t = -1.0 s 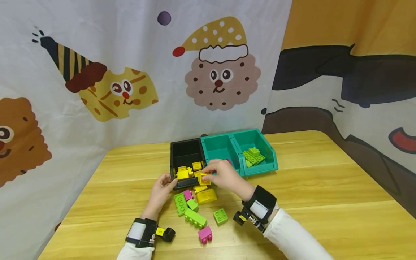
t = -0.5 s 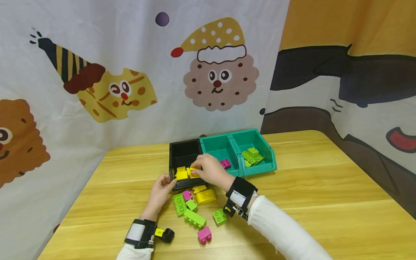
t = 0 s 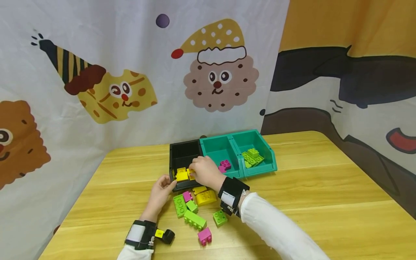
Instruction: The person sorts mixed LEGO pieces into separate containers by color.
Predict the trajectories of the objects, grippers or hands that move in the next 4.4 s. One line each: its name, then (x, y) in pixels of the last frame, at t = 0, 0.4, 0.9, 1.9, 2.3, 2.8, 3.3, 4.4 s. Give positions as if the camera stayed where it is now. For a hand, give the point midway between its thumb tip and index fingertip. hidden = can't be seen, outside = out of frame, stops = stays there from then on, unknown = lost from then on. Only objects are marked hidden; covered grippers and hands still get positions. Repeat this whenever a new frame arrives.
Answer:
right hand: (192, 174) (194, 174) (192, 180) (207, 197) (212, 194) (212, 210) (216, 228) (215, 223)

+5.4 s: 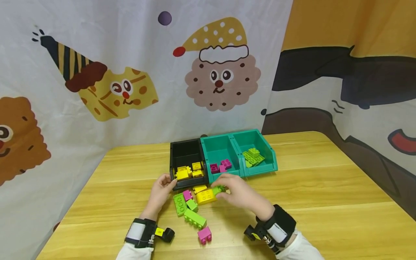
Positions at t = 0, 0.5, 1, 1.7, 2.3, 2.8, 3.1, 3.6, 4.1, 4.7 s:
square lime green brick: (218, 191) (222, 184) (244, 160) (248, 156) (249, 155) (249, 156) (249, 156) (249, 156) hidden hidden
right hand: (215, 193) (219, 186) (240, 161) (253, 155) (251, 155) (252, 155) (252, 154) (250, 155) (242, 163) (234, 172)

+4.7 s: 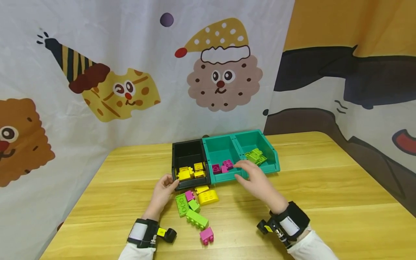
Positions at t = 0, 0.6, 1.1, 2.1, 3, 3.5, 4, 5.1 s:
pink brick: (207, 235) (207, 235) (206, 234) (206, 236) (201, 232) (201, 229) (206, 215) (222, 165)
right hand: (236, 172) (215, 194) (198, 232) (203, 239) (199, 237) (198, 232) (204, 217) (223, 162)

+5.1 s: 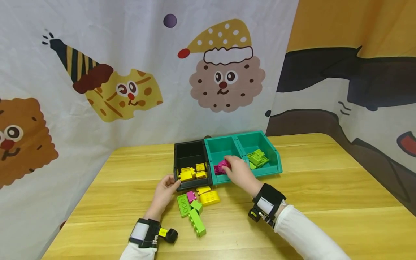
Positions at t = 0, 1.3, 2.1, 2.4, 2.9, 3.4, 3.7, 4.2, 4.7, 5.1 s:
left hand: (180, 182) (180, 182) (181, 182) (181, 182) (181, 182) (180, 182) (181, 182) (177, 178) (184, 194) (189, 207)
right hand: (225, 163) (221, 160) (252, 158) (281, 154) (293, 158) (280, 167) stops

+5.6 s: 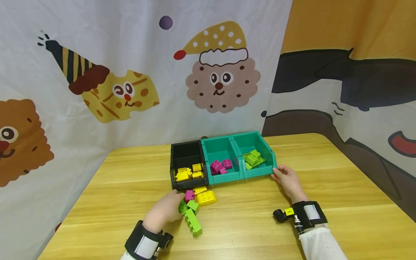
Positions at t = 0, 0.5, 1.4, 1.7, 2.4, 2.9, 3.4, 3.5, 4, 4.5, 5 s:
flat lime green plate: (183, 207) (182, 206) (181, 202) (185, 194) (209, 167) (228, 145) (245, 148) (247, 151) (248, 158) stops
left hand: (186, 208) (185, 209) (184, 204) (190, 194) (215, 166) (232, 144) (252, 155) (253, 158) (253, 164) (254, 164) (250, 161)

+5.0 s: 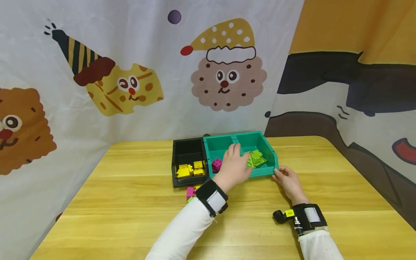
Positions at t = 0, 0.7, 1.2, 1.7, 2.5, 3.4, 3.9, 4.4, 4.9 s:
long lime green brick: hidden hidden hidden hidden hidden hidden hidden (205, 202) (205, 190)
left hand: (253, 161) (236, 194) (224, 213) (217, 220) (197, 216) (198, 221) (198, 221) (206, 206) (208, 191)

